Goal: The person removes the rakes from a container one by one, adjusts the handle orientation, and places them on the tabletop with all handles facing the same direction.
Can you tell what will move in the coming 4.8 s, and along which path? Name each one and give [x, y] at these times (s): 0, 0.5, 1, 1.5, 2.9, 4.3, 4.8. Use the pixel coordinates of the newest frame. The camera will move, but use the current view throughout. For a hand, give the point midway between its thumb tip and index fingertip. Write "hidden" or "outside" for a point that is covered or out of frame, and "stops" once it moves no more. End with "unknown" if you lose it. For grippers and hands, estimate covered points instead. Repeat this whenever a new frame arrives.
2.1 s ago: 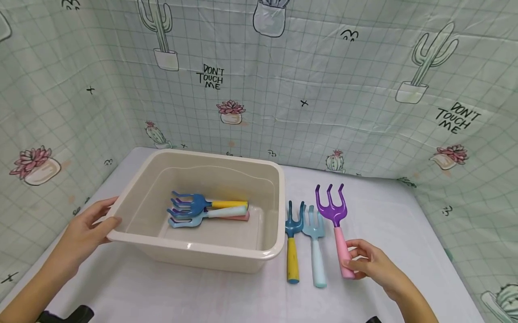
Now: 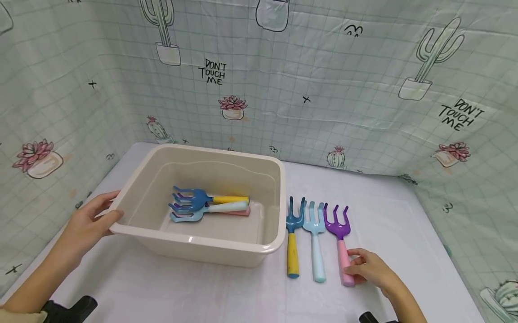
purple rake with pink handle: [341, 242] [329, 238] stops
blue rake with yellow handle: [213, 199] [213, 199] [213, 199] [213, 199] [213, 199] [214, 208] [202, 198]
right hand: [346, 260] [346, 249] [336, 220] [289, 178] [219, 198] [233, 213] [226, 203]

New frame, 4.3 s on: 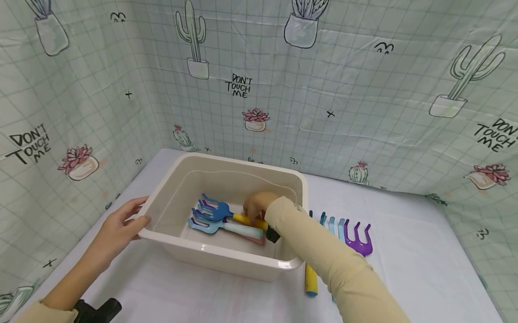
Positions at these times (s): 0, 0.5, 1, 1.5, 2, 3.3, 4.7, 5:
blue rake with yellow handle: [233, 216] [223, 206] [225, 195] [242, 186] [271, 192] [375, 232] [396, 270] [397, 269]
right hand: [252, 222] [246, 213] [248, 201] [263, 199] [291, 207] [384, 253] [398, 287] [398, 286]

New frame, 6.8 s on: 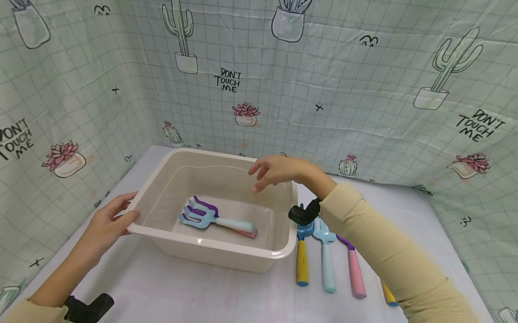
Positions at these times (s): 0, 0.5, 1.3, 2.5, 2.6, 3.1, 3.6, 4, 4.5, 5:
light blue rake: [217, 221] [217, 221] [217, 220] [216, 212] [215, 210] [214, 197] [224, 187] [243, 188] [281, 191] [324, 202]
right hand: [253, 182] [224, 200] [232, 221] [231, 215] [231, 213] [234, 201] [244, 193] [263, 196] [299, 203] [339, 216]

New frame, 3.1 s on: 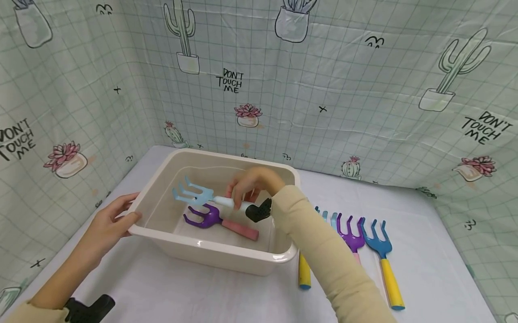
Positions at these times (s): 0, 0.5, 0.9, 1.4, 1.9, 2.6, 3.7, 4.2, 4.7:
light blue rake: [216, 199] [227, 189] [246, 191] [285, 194] [329, 206] [382, 231] [418, 261] [411, 263] [411, 263]
right hand: [236, 203] [246, 196] [265, 199] [302, 205] [342, 219] [391, 246] [421, 276] [415, 278] [416, 279]

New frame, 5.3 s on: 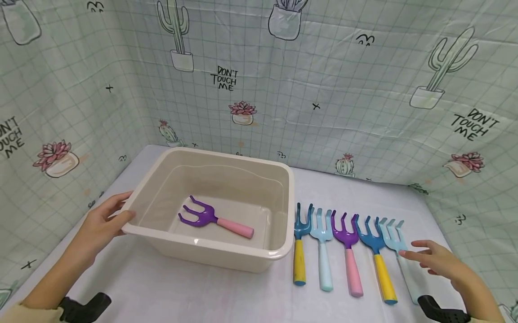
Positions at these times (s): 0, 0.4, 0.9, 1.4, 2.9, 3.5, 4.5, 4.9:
purple rake with pink handle: [218, 222] [218, 222] [218, 222] [218, 222] [218, 222] [217, 222] [214, 215] [211, 204]
right hand: [406, 247] [390, 221] [348, 192] [289, 176] [218, 208] [230, 225] [231, 220] [233, 209]

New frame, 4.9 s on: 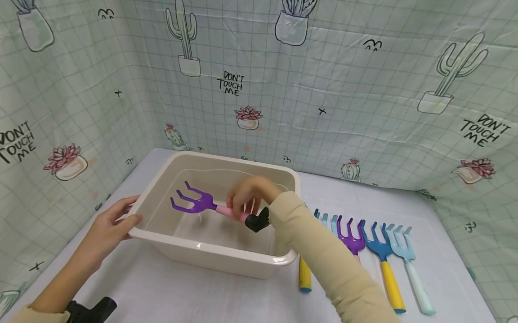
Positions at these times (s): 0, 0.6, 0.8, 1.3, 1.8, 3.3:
purple rake with pink handle: [217, 208] [228, 195] [234, 193] [257, 191] [301, 198] hidden
right hand: [239, 214] [250, 204] [256, 203] [279, 203] [320, 213] unknown

